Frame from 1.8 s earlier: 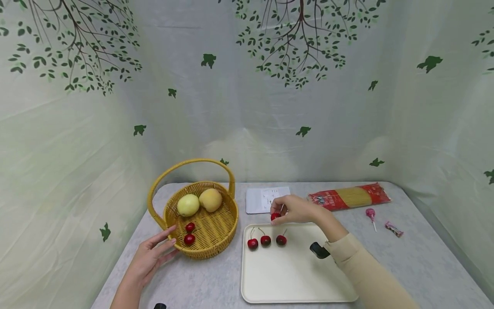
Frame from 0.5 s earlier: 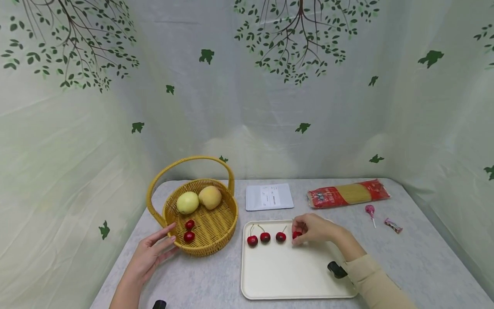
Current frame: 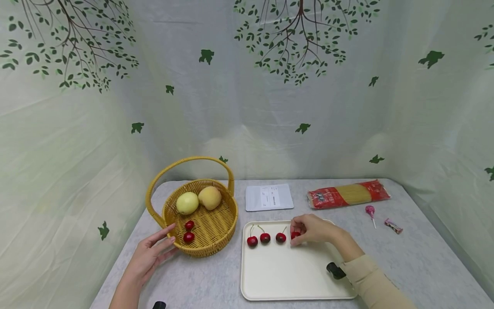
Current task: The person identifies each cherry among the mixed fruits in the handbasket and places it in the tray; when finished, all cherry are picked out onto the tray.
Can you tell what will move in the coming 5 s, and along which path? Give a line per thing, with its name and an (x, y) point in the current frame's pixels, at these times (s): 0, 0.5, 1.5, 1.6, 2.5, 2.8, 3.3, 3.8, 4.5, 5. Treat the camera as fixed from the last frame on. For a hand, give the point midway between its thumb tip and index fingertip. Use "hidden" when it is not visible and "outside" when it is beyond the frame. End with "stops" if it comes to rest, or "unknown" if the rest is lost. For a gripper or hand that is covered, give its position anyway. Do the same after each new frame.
right hand: (284, 239) (284, 237) (244, 216) (238, 216) (183, 229) (180, 234) (177, 239) (175, 242) (180, 238) (188, 227)

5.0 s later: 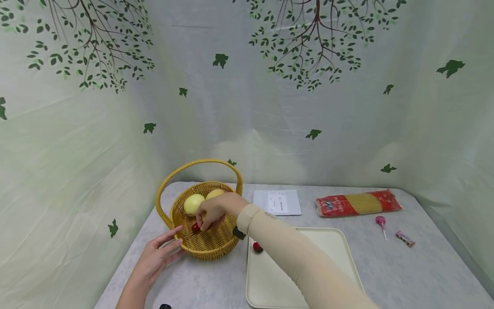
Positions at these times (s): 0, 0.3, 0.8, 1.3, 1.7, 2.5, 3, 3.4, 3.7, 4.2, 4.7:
red cherry: hidden hidden (237, 215) (262, 216) (288, 218) (322, 239) (319, 245) stops
right hand: (195, 228) (208, 223) (230, 219) (253, 219) (279, 222) (312, 243) (309, 248) (307, 247) (305, 242) (290, 227) (251, 222)

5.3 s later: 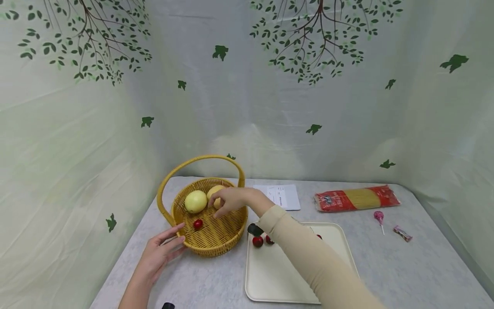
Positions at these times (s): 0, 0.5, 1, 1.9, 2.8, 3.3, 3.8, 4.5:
red cherry: (198, 224) (198, 224) (199, 223) (202, 222) (223, 209) (256, 204) (291, 212) (331, 227)
right hand: (205, 214) (188, 222) (181, 227) (196, 226) (213, 212) (246, 209) (279, 215) (317, 229)

